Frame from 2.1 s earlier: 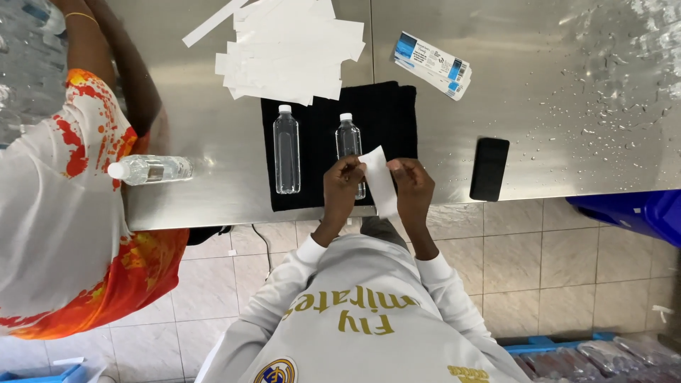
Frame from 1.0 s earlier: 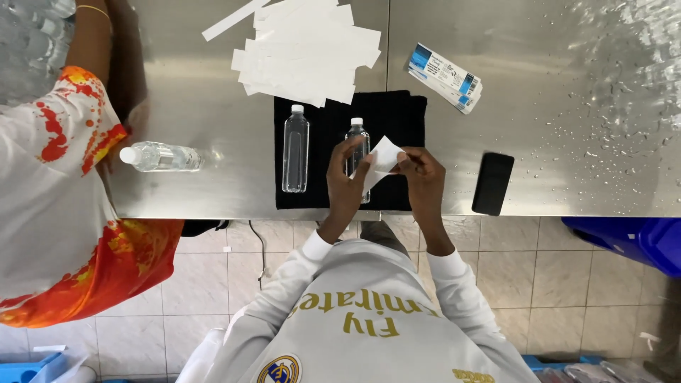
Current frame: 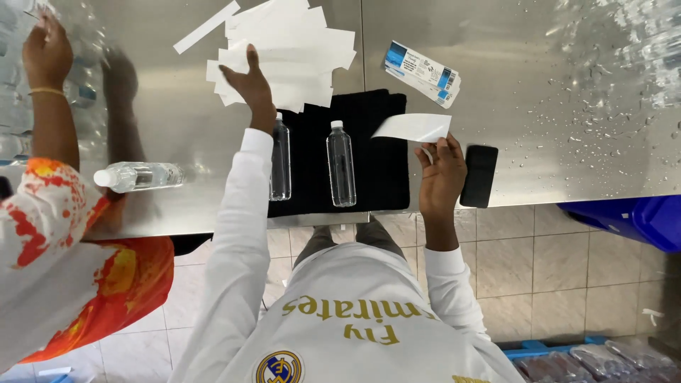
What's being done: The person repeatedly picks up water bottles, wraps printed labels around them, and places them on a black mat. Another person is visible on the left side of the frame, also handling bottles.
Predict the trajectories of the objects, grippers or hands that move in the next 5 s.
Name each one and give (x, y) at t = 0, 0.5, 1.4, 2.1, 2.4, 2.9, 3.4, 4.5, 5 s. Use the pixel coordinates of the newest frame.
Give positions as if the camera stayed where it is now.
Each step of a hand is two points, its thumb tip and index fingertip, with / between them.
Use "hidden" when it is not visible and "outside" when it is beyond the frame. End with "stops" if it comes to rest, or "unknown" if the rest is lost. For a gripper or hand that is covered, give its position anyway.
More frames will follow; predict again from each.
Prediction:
clear water bottle with white cap: (340, 165) (340, 165) (340, 165) (340, 165) (334, 158) (304, 160) (187, 213) (158, 203) (158, 203)
blue and white printed label: (413, 128) (354, 143) (343, 187) (340, 187) (335, 181) (308, 186) (205, 198) (173, 199) (173, 199)
blue and white printed label: hidden hidden hidden hidden hidden hidden (406, 71) (398, 104) (397, 101)
left hand: (250, 53)/(230, 60) (334, 164)/(328, 150) (324, 192)/(320, 195) (331, 189)/(326, 194) (331, 185)/(324, 191) (308, 201)/(284, 183) (246, 201)/(216, 194) (342, 129)/(325, 115) (337, 160)/(336, 149)
right hand: (440, 140)/(442, 133) (351, 181)/(347, 168) (361, 181)/(365, 179) (359, 181)/(378, 164) (339, 176)/(353, 168) (304, 194)/(312, 166) (297, 125)/(290, 105) (409, 110)/(415, 110) (401, 107)/(406, 107)

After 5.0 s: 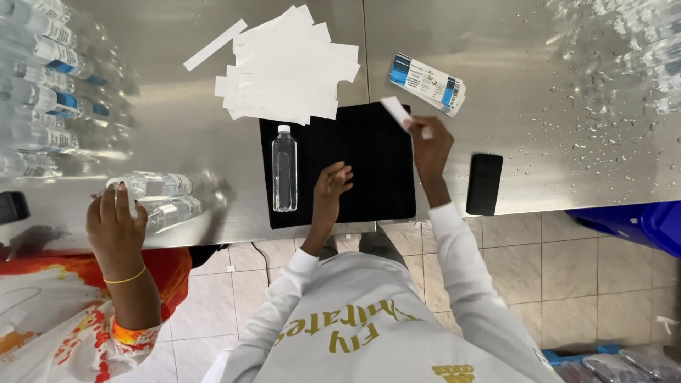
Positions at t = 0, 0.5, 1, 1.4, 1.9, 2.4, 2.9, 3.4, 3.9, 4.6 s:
blue and white printed label: (401, 115) (357, 188) (356, 206) (321, 185) (345, 206) (341, 210) (404, 155) (285, 180) (272, 195) (278, 199)
white backing paper strip: (401, 115) (363, 183) (364, 199) (328, 177) (353, 196) (347, 195) (293, 71) hidden hidden hidden
left hand: (343, 172)/(342, 162) (351, 181)/(353, 177) (354, 196)/(360, 191) (309, 180)/(311, 176) (334, 192)/(330, 176) (335, 189)/(347, 179) (254, 78)/(250, 78) (279, 191)/(275, 179) (264, 195)/(262, 198) (272, 197)/(270, 195)
right hand: (405, 121)/(410, 120) (354, 187)/(357, 169) (357, 191)/(357, 181) (384, 208)/(381, 203) (366, 185)/(365, 181) (348, 195)/(345, 190) (440, 162)/(437, 154) (307, 196)/(299, 188) (303, 196)/(306, 195) (303, 199)/(307, 199)

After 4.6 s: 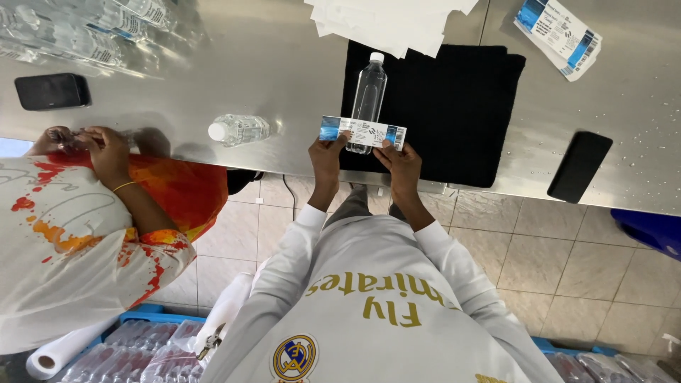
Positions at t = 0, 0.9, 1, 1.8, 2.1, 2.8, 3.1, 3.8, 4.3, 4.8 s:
clear water bottle with white cap: (367, 103) (362, 98) (360, 97) (301, 125) (260, 99) hidden hidden hidden (263, 87) (263, 87)
clear water bottle with white cap: hidden hidden hidden hidden hidden outside outside outside (447, 134) (356, 114)
clear water bottle with white cap: hidden hidden hidden hidden hidden outside outside outside (464, 129) (438, 128)
clear water bottle with white cap: hidden hidden hidden hidden hidden outside outside outside (467, 139) (474, 132)
blue and white printed label: (363, 133) (344, 120) (342, 119) (317, 121) (274, 100) hidden hidden hidden (274, 93) (274, 93)
left hand: (350, 129)/(346, 128) (346, 121)/(342, 125) (345, 120)/(339, 123) (326, 119)/(300, 106) (301, 98)/(269, 101) outside outside outside (460, 136)/(438, 134) (370, 108)/(336, 87)
right hand: (383, 139)/(385, 140) (358, 111)/(362, 110) (351, 111)/(355, 111) (315, 139)/(306, 87) (430, 124)/(440, 89) outside outside outside (469, 143)/(467, 128) (478, 114)/(510, 103)

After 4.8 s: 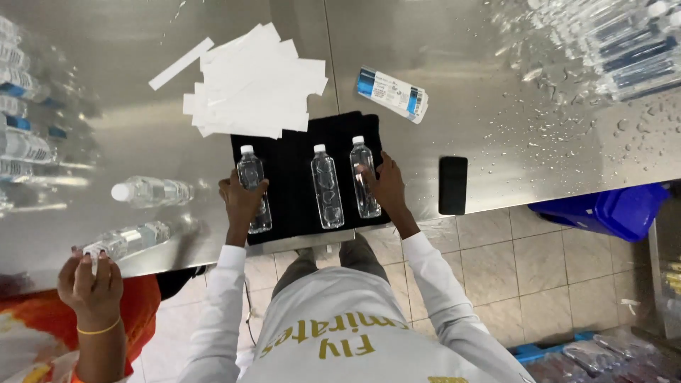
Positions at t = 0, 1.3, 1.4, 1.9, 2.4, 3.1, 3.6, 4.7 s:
blue and white printed label: (390, 94) (350, 175) (354, 193) (296, 183) (329, 187) (361, 131) (361, 153) (372, 197)
white backing paper strip: hidden (349, 171) (350, 187) (294, 186) (326, 189) (278, 114) hidden hidden
left hand: (267, 181)/(234, 170) (348, 170)/(353, 170) (344, 176)/(347, 177) (275, 173)/(281, 173) (305, 190)/(304, 173) (241, 101)/(248, 102) (362, 181)/(357, 167) (356, 201)/(351, 210)
right hand: (357, 164)/(382, 149) (354, 177)/(354, 158) (351, 181)/(350, 166) (334, 243)/(334, 230) (346, 179)/(345, 175) (402, 142)/(397, 141) (380, 165)/(372, 156) (385, 200)/(386, 198)

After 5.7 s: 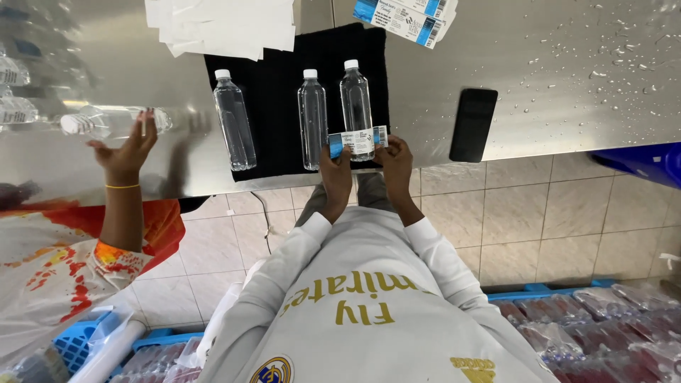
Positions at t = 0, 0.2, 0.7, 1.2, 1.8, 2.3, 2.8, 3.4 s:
clear water bottle with white cap: (356, 111) (356, 111) (349, 104) (369, 113) (169, 156) (111, 131) (94, 134) (94, 134)
blue and white printed label: (358, 141) (350, 141) (337, 128) (320, 130) (183, 147) (134, 129) (119, 132) (119, 132)
blue and white printed label: (397, 21) (397, 21) (397, 21) (397, 21) (397, 21) (392, 16) (401, 40) (327, 119)
left hand: (343, 146)/(339, 145) (343, 144)/(341, 147) (339, 136)/(334, 139) (315, 151)/(284, 125) (213, 150)/(181, 132) (162, 129)/(114, 114) (249, 153)/(226, 138) (306, 114)/(306, 101)
right hand: (376, 143)/(384, 137) (378, 144)/(386, 128) (339, 116)/(348, 118) (328, 142)/(334, 100) (307, 97)/(314, 52) (391, 30)/(389, 8) (411, 58)/(409, 42) (322, 135)/(328, 108)

